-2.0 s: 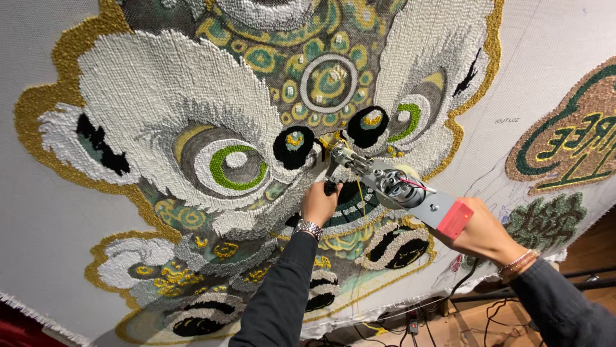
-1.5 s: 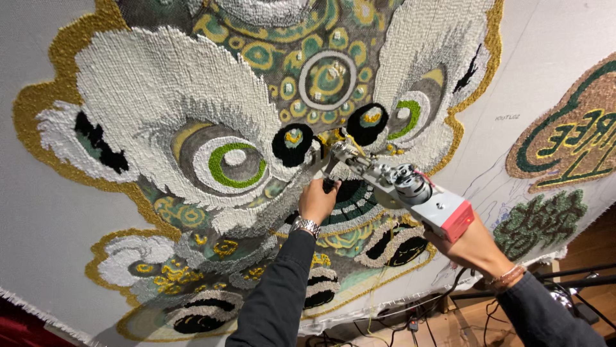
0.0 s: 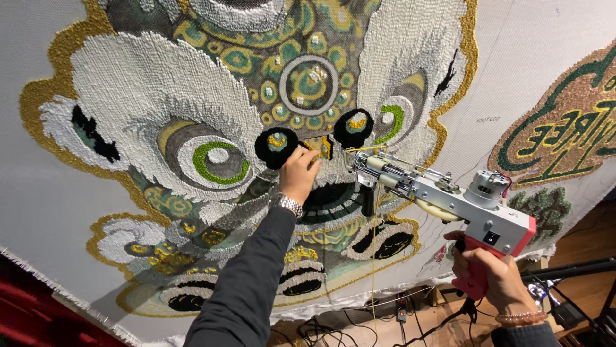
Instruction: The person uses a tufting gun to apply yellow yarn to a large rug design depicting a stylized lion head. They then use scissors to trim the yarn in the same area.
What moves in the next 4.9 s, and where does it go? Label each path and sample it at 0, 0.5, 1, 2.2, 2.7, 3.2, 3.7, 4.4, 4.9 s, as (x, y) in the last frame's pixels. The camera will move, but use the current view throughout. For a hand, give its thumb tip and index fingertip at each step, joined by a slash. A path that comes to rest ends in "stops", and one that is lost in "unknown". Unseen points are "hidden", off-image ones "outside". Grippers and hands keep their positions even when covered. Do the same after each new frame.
silver and pink tufting gun: (454, 207) (453, 213) (438, 218) (430, 215) (426, 211) (434, 213) (432, 209) (396, 200) (394, 197)
left hand: (321, 161)/(316, 154) (319, 157)/(315, 151) (313, 153)/(313, 148) (366, 211)/(367, 215) (364, 208)/(364, 213) (371, 212)/(371, 215) (370, 209)/(366, 213) (343, 190)/(339, 195) (333, 182)/(325, 194)
right hand: (471, 253)/(462, 246) (467, 258)/(457, 251) (453, 261)/(447, 265) (440, 261)/(420, 249) (436, 257)/(416, 246) (446, 260)/(425, 247) (442, 256)/(423, 244) (388, 237)/(379, 229) (386, 235)/(376, 232)

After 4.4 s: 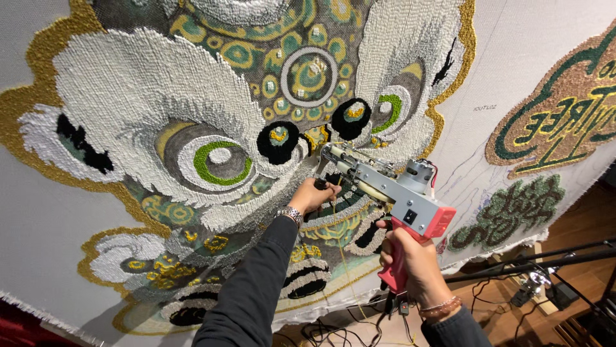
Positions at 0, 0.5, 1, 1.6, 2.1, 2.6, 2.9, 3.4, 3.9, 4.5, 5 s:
silver and pink tufting gun: (395, 194) (393, 191) (393, 193) (396, 202) (445, 199) (436, 196) (434, 196) (431, 191) (412, 181) (388, 176) (384, 179)
left hand: (339, 187)/(335, 192) (329, 179)/(321, 191) (332, 181)/(325, 191) (338, 185)/(332, 193) (375, 196)/(379, 195) (369, 197)/(374, 198) (368, 198)/(372, 199) (363, 198)/(368, 200) (356, 188)/(358, 191) (333, 175)/(324, 186) (333, 176)/(326, 186)
right hand: (391, 232)/(381, 225) (389, 231)/(378, 228) (389, 238)/(381, 232) (393, 242)/(383, 234) (467, 251)/(443, 242) (457, 243)/(434, 236) (454, 242)/(431, 234) (449, 239)/(427, 231) (426, 221)/(413, 215) (415, 212)/(422, 202) (420, 210)/(426, 203)

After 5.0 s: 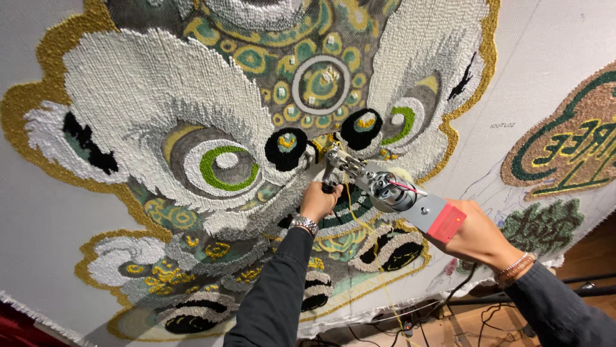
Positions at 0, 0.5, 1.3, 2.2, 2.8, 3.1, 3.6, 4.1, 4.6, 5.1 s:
silver and pink tufting gun: (395, 193) (397, 196) (446, 201) (463, 226) (448, 228) (448, 233) (442, 238) (444, 236) (434, 230) (429, 222)
left hand: (342, 187)/(335, 196) (336, 190)/(336, 199) (375, 201)/(378, 201) (318, 162)/(313, 155) (328, 186)/(321, 155) (355, 212)/(342, 187) (373, 223)/(367, 206) (372, 220)/(372, 224) (368, 222)/(367, 220) (362, 216)/(361, 216)
right hand: (431, 227)/(438, 220) (427, 235)/(438, 225) (474, 251)/(451, 235) (476, 280)/(455, 265) (459, 280)/(448, 274) (456, 286)/(447, 278) (449, 296)/(426, 278) (453, 294)/(431, 276) (441, 286)/(419, 269) (431, 274)/(409, 258)

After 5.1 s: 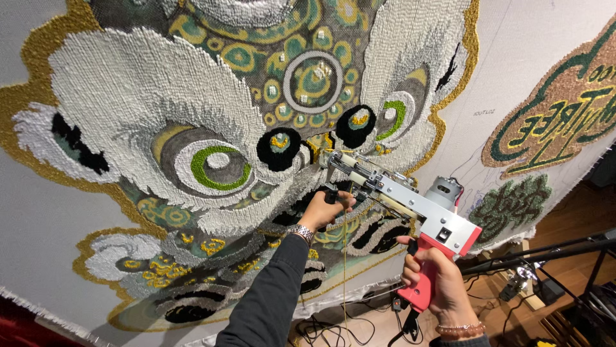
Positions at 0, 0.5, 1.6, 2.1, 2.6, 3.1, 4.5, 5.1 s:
silver and pink tufting gun: (416, 203) (391, 185) (387, 187) (388, 189) (387, 194) (425, 189) (429, 183) (389, 173)
left hand: (352, 201)/(350, 202) (329, 189)/(326, 190) (325, 179)/(319, 188) (330, 177)/(316, 180) (331, 177)/(330, 183) (361, 186)/(358, 177) (359, 193)/(364, 193) (339, 177)/(338, 187)
right hand: (420, 253)/(399, 239) (388, 227)/(373, 220) (383, 232)/(376, 229) (382, 232)/(377, 229) (384, 236)/(383, 236) (432, 234)/(425, 234) (446, 228)/(427, 223) (410, 219)/(414, 192)

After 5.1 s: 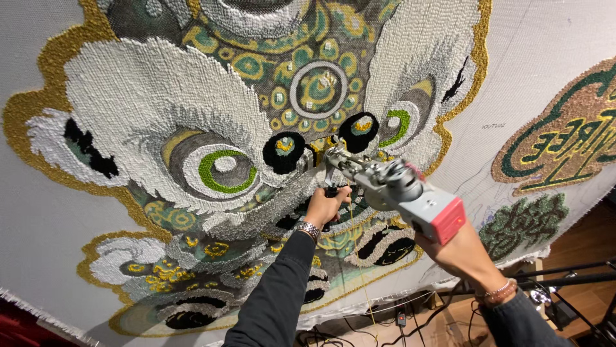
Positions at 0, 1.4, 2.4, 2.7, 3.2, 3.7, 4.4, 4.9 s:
silver and pink tufting gun: (398, 187) (391, 191) (439, 189) (450, 190) (442, 189) (435, 188) (395, 187) (394, 188)
left hand: (348, 189)/(347, 198) (340, 182)/(337, 190) (367, 202)/(372, 200) (373, 205)/(375, 205) (367, 205)/(369, 206) (365, 202)/(366, 203) (345, 185)/(345, 187) (345, 184)/(347, 183)
right hand: (419, 234)/(424, 207) (416, 235)/(419, 222) (470, 235)/(447, 221) (479, 237)/(455, 223) (470, 231)/(458, 233) (462, 228)/(445, 222) (424, 224)/(427, 213) (428, 228)/(440, 222)

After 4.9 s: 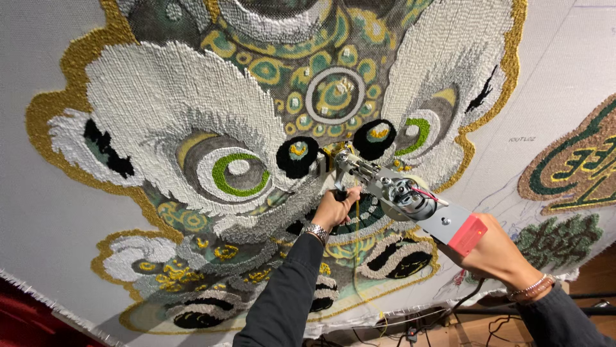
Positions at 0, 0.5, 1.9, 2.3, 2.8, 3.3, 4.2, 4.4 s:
silver and pink tufting gun: (410, 199) (416, 197) (491, 232) (484, 235) (475, 238) (470, 241) (459, 244) (460, 244)
left hand: (359, 190)/(361, 189) (357, 188)/(355, 196) (370, 193)/(357, 184) (334, 173)/(329, 153) (334, 168)/(331, 153) (331, 176)/(329, 151) (341, 194)/(337, 187) (373, 226)/(367, 204)
right hand: (445, 243)/(458, 238) (439, 244)/(434, 222) (503, 288)/(489, 272) (493, 293)/(485, 284) (481, 296)/(460, 281) (477, 300)/(454, 280) (464, 301)/(442, 283) (465, 302)/(441, 283)

